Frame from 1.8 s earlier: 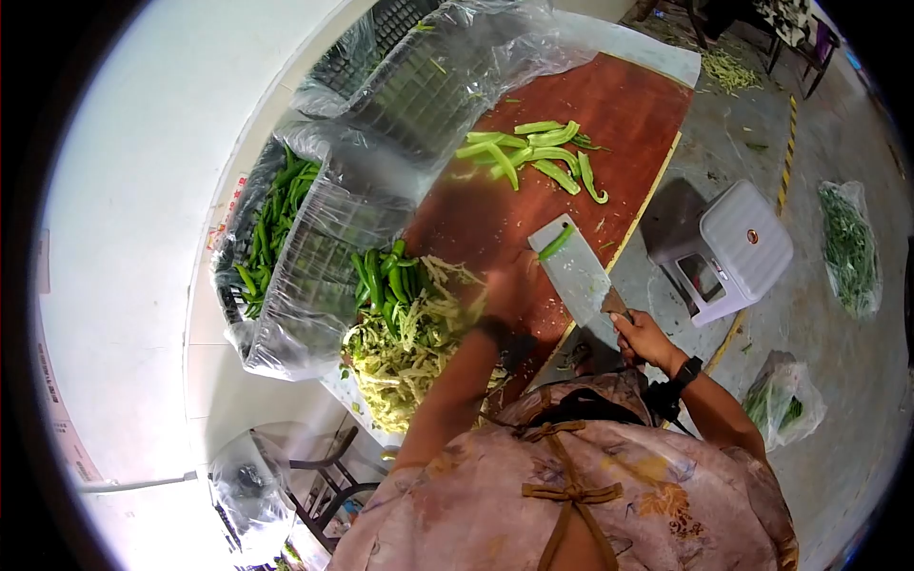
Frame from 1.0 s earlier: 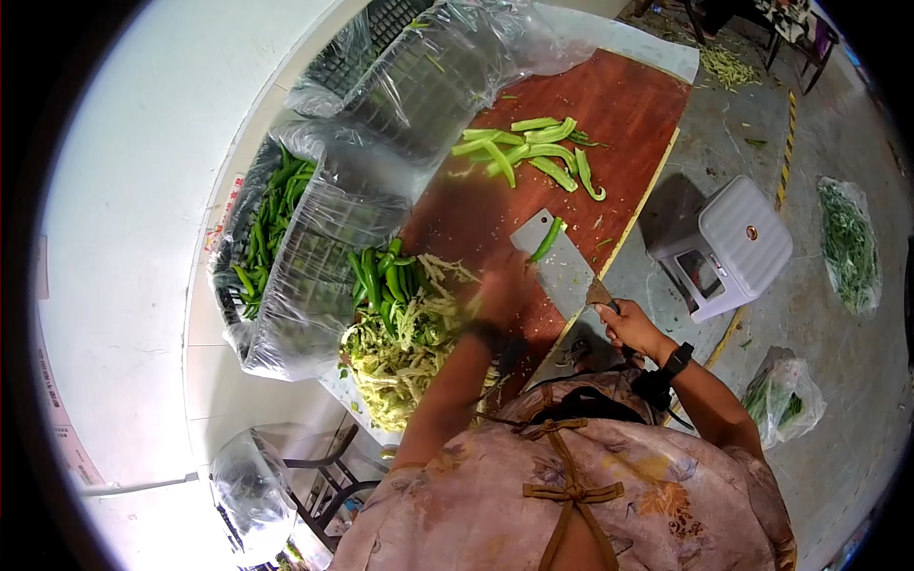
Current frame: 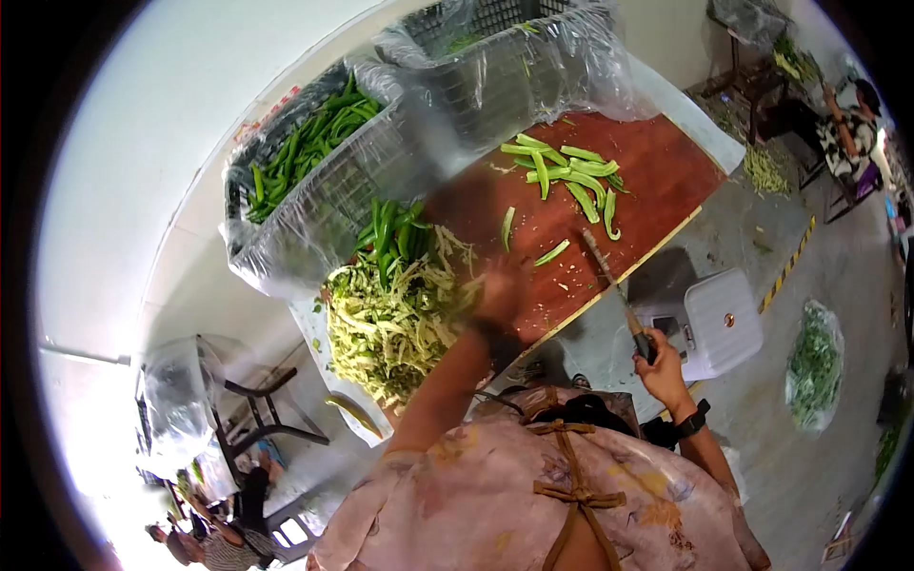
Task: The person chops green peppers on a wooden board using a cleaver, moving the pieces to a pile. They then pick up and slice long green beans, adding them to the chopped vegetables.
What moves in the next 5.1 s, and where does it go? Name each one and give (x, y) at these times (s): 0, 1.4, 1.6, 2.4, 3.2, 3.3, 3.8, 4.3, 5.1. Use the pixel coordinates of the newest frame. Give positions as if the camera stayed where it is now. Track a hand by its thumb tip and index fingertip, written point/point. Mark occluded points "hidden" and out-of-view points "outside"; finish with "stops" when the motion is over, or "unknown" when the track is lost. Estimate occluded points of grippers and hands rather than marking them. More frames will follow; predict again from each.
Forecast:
steel cleaver: (608, 276) (592, 282) (587, 277) (629, 288) (607, 300) (609, 301) (596, 278) (608, 243) (596, 293)
green pepper: (551, 253) hidden hidden (566, 269) (564, 258) (566, 259) (572, 264) (578, 270) (558, 215)
green pepper half: (507, 227) (507, 227) (507, 227) (507, 227) (507, 227) (507, 227) (507, 227) (507, 227) (522, 244)
left hand: (524, 272)/(525, 256) (569, 300)/(564, 281) (570, 301)/(566, 282) (551, 273)/(550, 262) (560, 300)/(566, 288) (560, 306)/(563, 294) (566, 307)/(567, 294) (572, 303)/(574, 291) (533, 280)/(528, 265)
right hand: (637, 355)/(643, 327) (624, 343)/(613, 317) (619, 338)/(608, 313) (654, 355)/(653, 325) (638, 363)/(630, 333) (639, 362)/(629, 334) (623, 342)/(613, 313) (637, 312)/(635, 279) (633, 359)/(625, 333)

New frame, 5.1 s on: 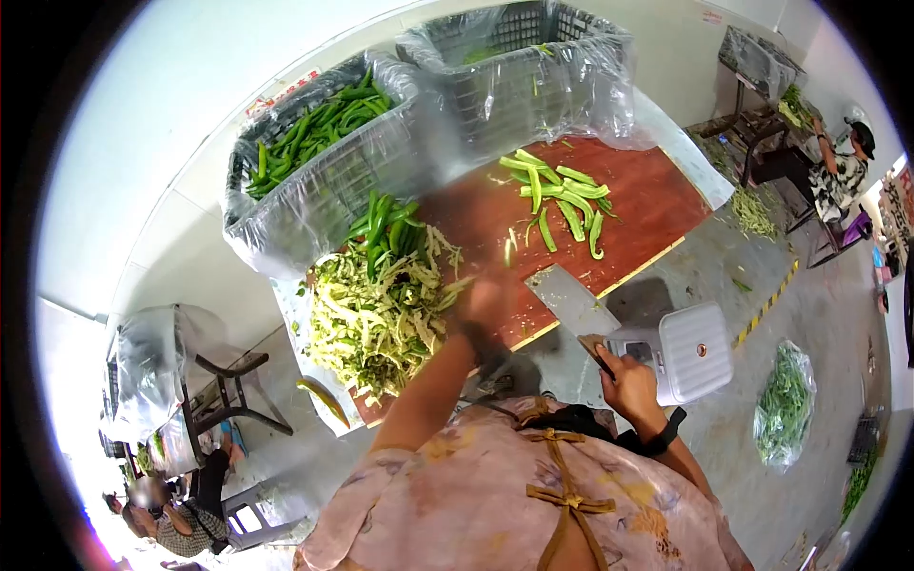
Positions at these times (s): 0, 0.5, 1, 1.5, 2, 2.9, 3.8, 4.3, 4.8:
steel cleaver: (574, 305) (579, 309) (579, 302) (579, 317) (559, 292) (565, 244) (590, 294) (588, 319) (557, 295)
green pepper half: (508, 254) (529, 276) (530, 264) (531, 272) (520, 263) (528, 277) (545, 296) (534, 286) (512, 270)
left hand: (515, 289)/(512, 274) (527, 311)/(530, 296) (539, 309)/(541, 300) (531, 307)/(531, 302) (533, 311)/(536, 301) (514, 274)/(520, 262) (527, 308)/(523, 304) (532, 320)/(531, 307) (529, 327)/(529, 326)
right hand: (605, 372)/(599, 345) (610, 373)/(606, 344) (611, 356)/(604, 330) (605, 376)/(599, 347) (584, 353)/(578, 326) (596, 306)/(590, 278) (617, 358)/(614, 329) (616, 379)/(611, 350) (584, 354)/(577, 327)

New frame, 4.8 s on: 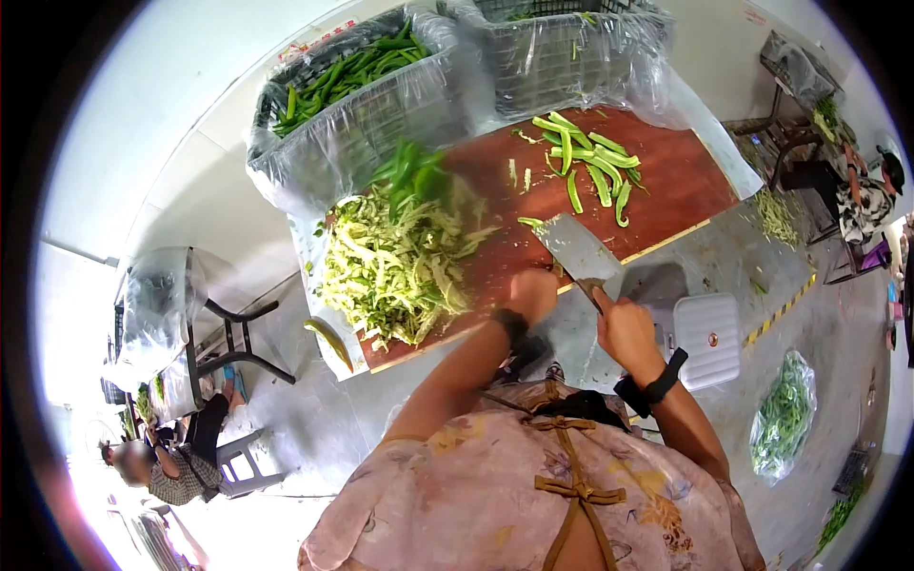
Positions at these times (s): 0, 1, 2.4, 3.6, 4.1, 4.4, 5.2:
steel cleaver: (580, 253) (620, 272) (621, 249) (603, 265) stops
left hand: (547, 285)/(547, 285) (520, 210)/(515, 206) (478, 149)/(480, 140) (555, 253)/(570, 233) (551, 255)/(569, 234) unknown
right hand: (602, 316)/(596, 288) (640, 347)/(640, 317) (639, 331)/(650, 304) (625, 312)/(625, 325) stops

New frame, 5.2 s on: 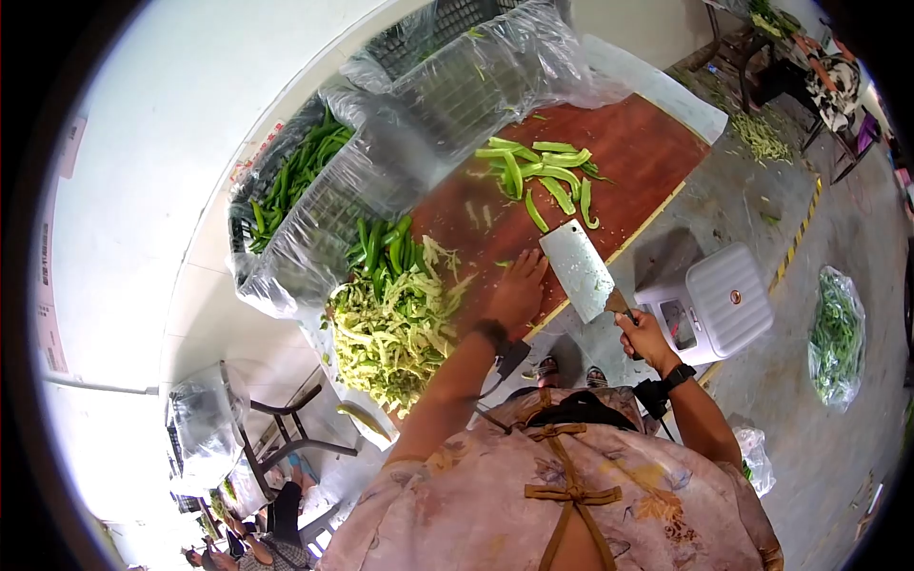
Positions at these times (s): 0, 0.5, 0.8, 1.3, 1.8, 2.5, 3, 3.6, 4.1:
steel cleaver: (580, 271) (579, 281) (580, 286) (568, 280) (551, 278) (547, 288) (544, 291) (540, 295) (539, 298)
green pepper: (506, 264) (505, 264) (539, 263) (533, 265) (533, 264) (528, 261) stops
left hand: (538, 281)/(544, 255) (539, 284)/(541, 255) (531, 288)/(530, 259) (523, 286)/(521, 256) (519, 283)/(516, 254) (518, 296)/(509, 267) (524, 297)/(516, 265) (514, 288)/(512, 264) (513, 271)/(511, 265)
right hand: (616, 313)/(621, 324) (615, 320)/(618, 331) (614, 327)/(615, 339) (600, 324)/(604, 335) (577, 324)/(579, 334) (575, 334)/(579, 343) (579, 329)/(581, 337) (568, 336)/(571, 342) (568, 337)/(571, 344)

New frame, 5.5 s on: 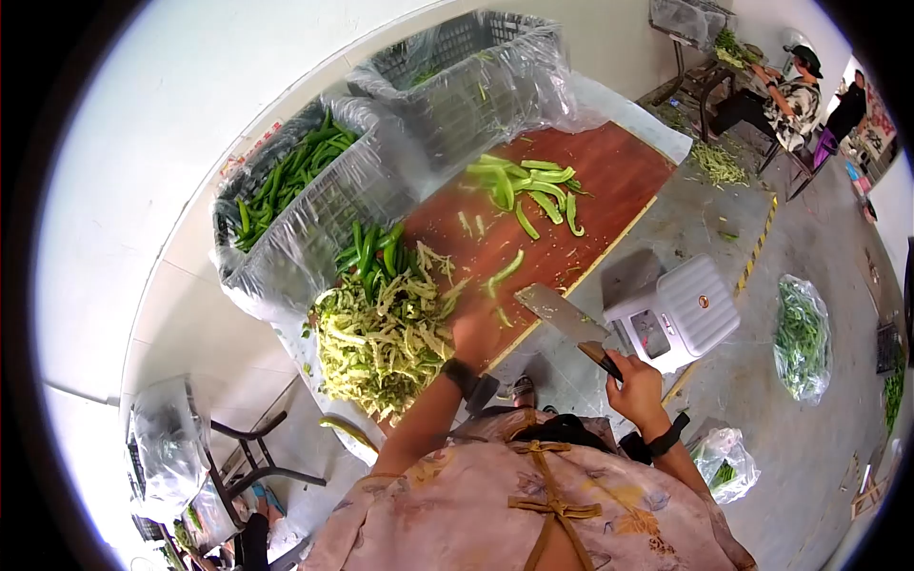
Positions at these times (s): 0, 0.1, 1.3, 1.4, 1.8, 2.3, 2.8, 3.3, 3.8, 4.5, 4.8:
steel cleaver: (563, 315) (559, 317) (531, 319) (525, 315) (519, 308) (484, 251) (557, 308) (565, 312) (562, 304) (563, 309) (562, 312)
green pepper: (494, 293) (493, 293) (489, 291) (487, 289) (478, 293) (500, 315) (503, 316) (503, 316) hidden hidden hidden
green pepper half: (508, 267) (508, 267) (508, 267) (508, 267) (508, 267) (508, 267) (508, 267) (458, 233) (513, 273) stops
left hand: (491, 311)/(493, 301) (492, 313)/(494, 306) (495, 340)/(504, 323) (496, 338)/(504, 322) (498, 336)/(506, 323) (507, 333)/(502, 322) (476, 286)/(476, 277) (448, 245)/(446, 233) (504, 284)/(503, 278) (509, 302)/(509, 299) (513, 318)/(511, 305)
right hand: (611, 375)/(611, 347) (610, 376)/(607, 348) (568, 379)/(556, 353) (565, 374)/(552, 349) (556, 364)/(545, 340) (523, 313)/(516, 286) (591, 369)/(588, 343) (597, 380)/(593, 354) stops

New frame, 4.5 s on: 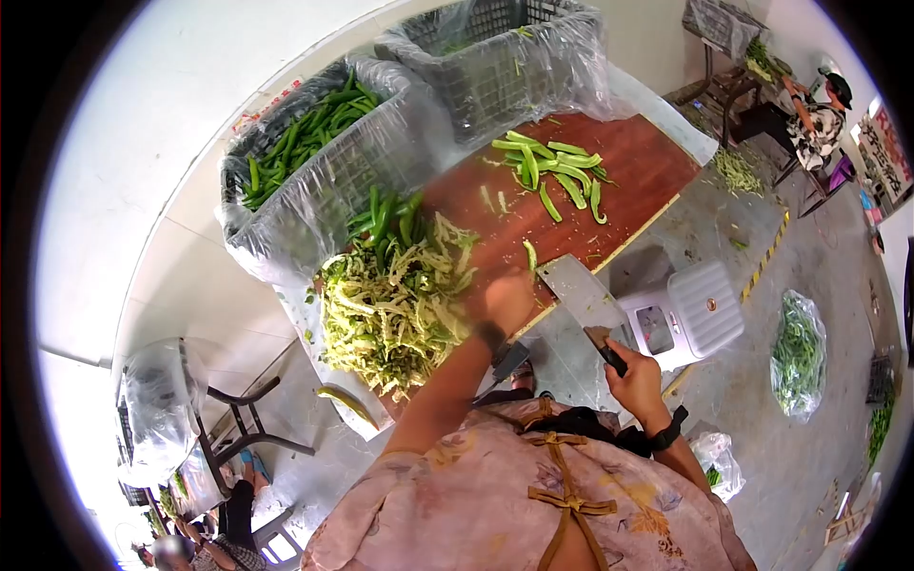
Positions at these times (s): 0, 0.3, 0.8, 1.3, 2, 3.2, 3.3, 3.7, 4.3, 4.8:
steel cleaver: (583, 295) (582, 299) (574, 296) (568, 295) (556, 271) (589, 286) (583, 288) (569, 281) (561, 219) (588, 285)
left hand: (526, 283)/(527, 280) (530, 300)/(529, 286) (531, 300)/(531, 290) (533, 304)/(531, 293) (539, 305)/(531, 288) (532, 288)/(526, 284) (531, 292)/(528, 283) (530, 298)/(531, 282) (518, 282)/(521, 271) (520, 285)/(519, 280)
right hand: (610, 365)/(610, 337) (609, 367)/(609, 339) (601, 363)/(598, 335) (595, 363)/(593, 335) (582, 338)/(578, 309) (612, 353)/(615, 325) (609, 356)/(610, 328) (592, 345)/(589, 320) (588, 286)/(587, 259) (610, 351)/(612, 324)

